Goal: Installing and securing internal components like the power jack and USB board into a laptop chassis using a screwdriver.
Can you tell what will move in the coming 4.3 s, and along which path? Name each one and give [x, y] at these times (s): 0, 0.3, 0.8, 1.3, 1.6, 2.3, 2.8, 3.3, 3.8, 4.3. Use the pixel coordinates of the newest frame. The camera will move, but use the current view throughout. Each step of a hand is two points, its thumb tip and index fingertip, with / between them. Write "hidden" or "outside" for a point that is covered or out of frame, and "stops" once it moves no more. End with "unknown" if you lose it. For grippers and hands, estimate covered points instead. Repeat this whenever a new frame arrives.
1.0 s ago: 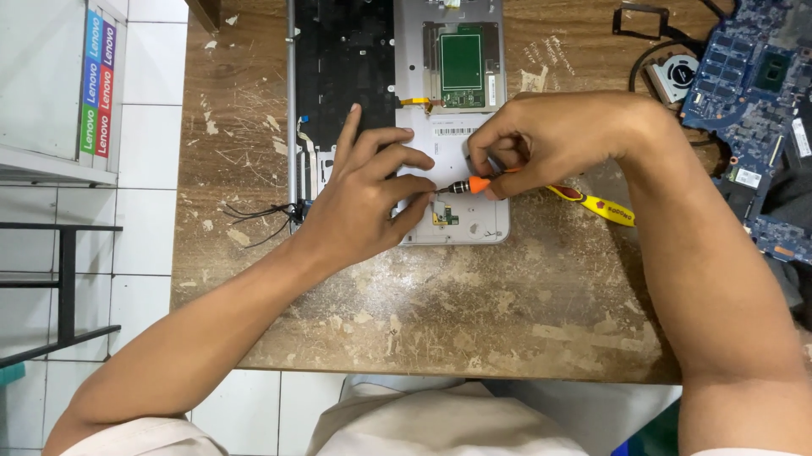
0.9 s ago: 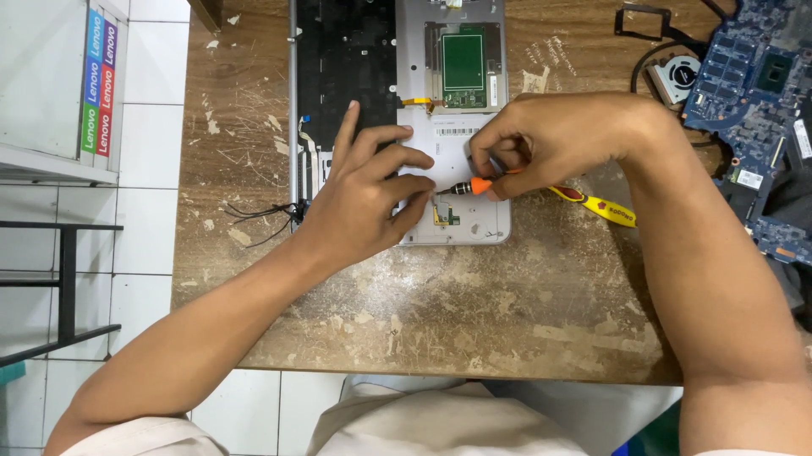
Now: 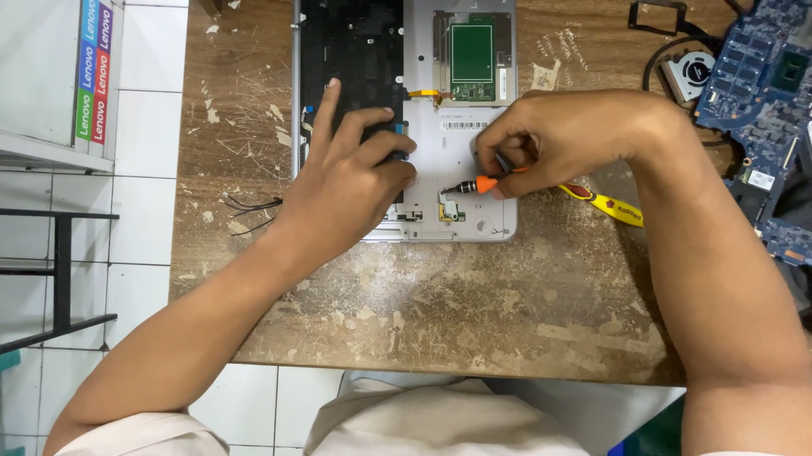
orange and black screwdriver: [500, 180] [501, 179] [500, 181] [500, 182] [501, 183] [501, 185] [531, 175] [563, 198] [566, 203] [551, 216]
small metal bracket: [448, 205] [448, 205] [448, 205] [448, 205] [448, 205] [448, 205] [453, 211] [480, 212] [508, 205] [526, 228]
left hand: [410, 179]/[408, 176] [419, 183]/[413, 178] [423, 189]/[419, 184] [424, 175]/[423, 167] [412, 177]/[423, 159] [454, 219]/[449, 198] [457, 219]/[443, 211] [464, 206]/[451, 209] [505, 199]/[500, 178] [502, 234]/[514, 237]
right hand: [495, 199]/[513, 189] [493, 200]/[512, 190] [492, 204]/[518, 191] [493, 204]/[517, 192] [493, 205]/[519, 192] [497, 205]/[512, 199] [532, 188]/[569, 183] [548, 210]/[565, 201] [558, 205]/[574, 204] [521, 253]/[567, 212]

